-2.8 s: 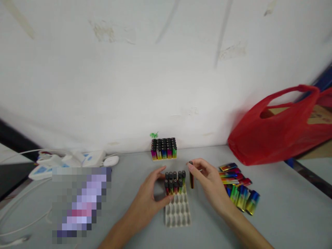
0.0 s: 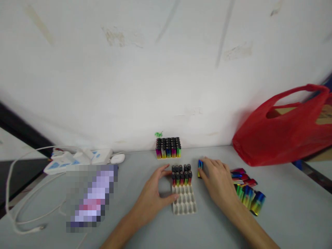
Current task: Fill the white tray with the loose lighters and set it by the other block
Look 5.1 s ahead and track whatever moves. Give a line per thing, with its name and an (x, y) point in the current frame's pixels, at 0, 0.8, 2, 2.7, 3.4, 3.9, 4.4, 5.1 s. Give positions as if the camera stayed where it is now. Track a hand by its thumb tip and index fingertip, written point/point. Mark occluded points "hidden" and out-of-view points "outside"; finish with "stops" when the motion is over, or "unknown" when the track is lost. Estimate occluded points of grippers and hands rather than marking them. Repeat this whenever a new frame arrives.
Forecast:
right hand: (201, 167)/(199, 163) (198, 173)/(192, 169) (198, 160)/(200, 178) (197, 167)/(204, 181) (195, 163)/(202, 182) unknown

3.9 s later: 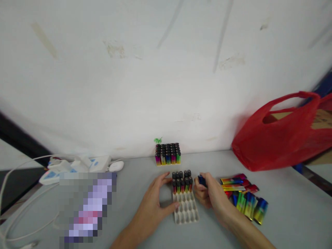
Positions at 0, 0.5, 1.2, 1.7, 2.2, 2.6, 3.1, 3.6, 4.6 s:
blue, green and gold lighter: (201, 179) (201, 179) (198, 173) (183, 184) (177, 196) (177, 193) stops

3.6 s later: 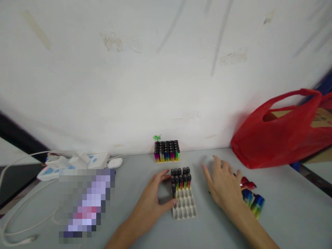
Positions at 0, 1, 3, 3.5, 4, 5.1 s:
magenta and gold lighter: hidden (199, 172) hidden hidden (202, 173) (181, 189)
right hand: (205, 166)/(213, 158) (198, 173)/(193, 169) unknown

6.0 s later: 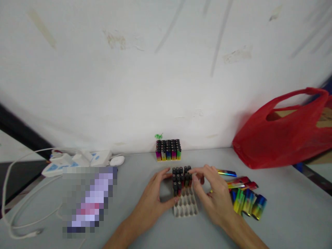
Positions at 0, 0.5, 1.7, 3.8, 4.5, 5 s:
blue, green and gold lighter: (226, 173) hidden (198, 176) (203, 177) stops
right hand: (196, 177)/(189, 176) (204, 171)/(206, 167) (202, 178)/(194, 174) (197, 165)/(204, 185) (196, 166)/(202, 185) unknown

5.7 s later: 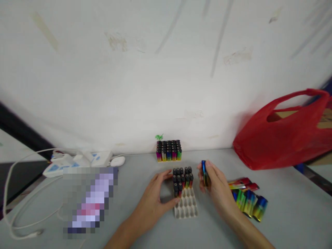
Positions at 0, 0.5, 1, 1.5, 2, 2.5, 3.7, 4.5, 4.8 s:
blue, green and gold lighter: (204, 173) (196, 180) (188, 191) (185, 187) stops
blue, green and gold lighter: (223, 182) (223, 182) (223, 182) (223, 182) (223, 182) hidden (205, 178) stops
right hand: (205, 161)/(199, 170) (195, 171)/(194, 178) (181, 194)/(181, 193) (181, 192)/(182, 185) (181, 191)/(181, 183) (206, 172)/(208, 174) (203, 178)/(202, 170) (201, 161)/(199, 177) (199, 163)/(201, 182)

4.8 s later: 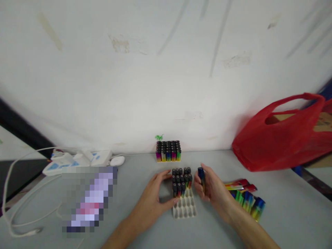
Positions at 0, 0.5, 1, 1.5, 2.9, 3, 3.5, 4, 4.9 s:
blue, green and gold lighter: (202, 178) (203, 178) (201, 179) (201, 179) (203, 179) (204, 175) (201, 177) (191, 188) (188, 186)
right hand: (198, 163)/(200, 181) (197, 171)/(205, 186) (196, 169)/(202, 187) (197, 166)/(200, 186) (203, 164)/(196, 172) (203, 163)/(197, 169) (204, 166)/(203, 175) (187, 183)/(185, 187) (183, 186)/(186, 184)

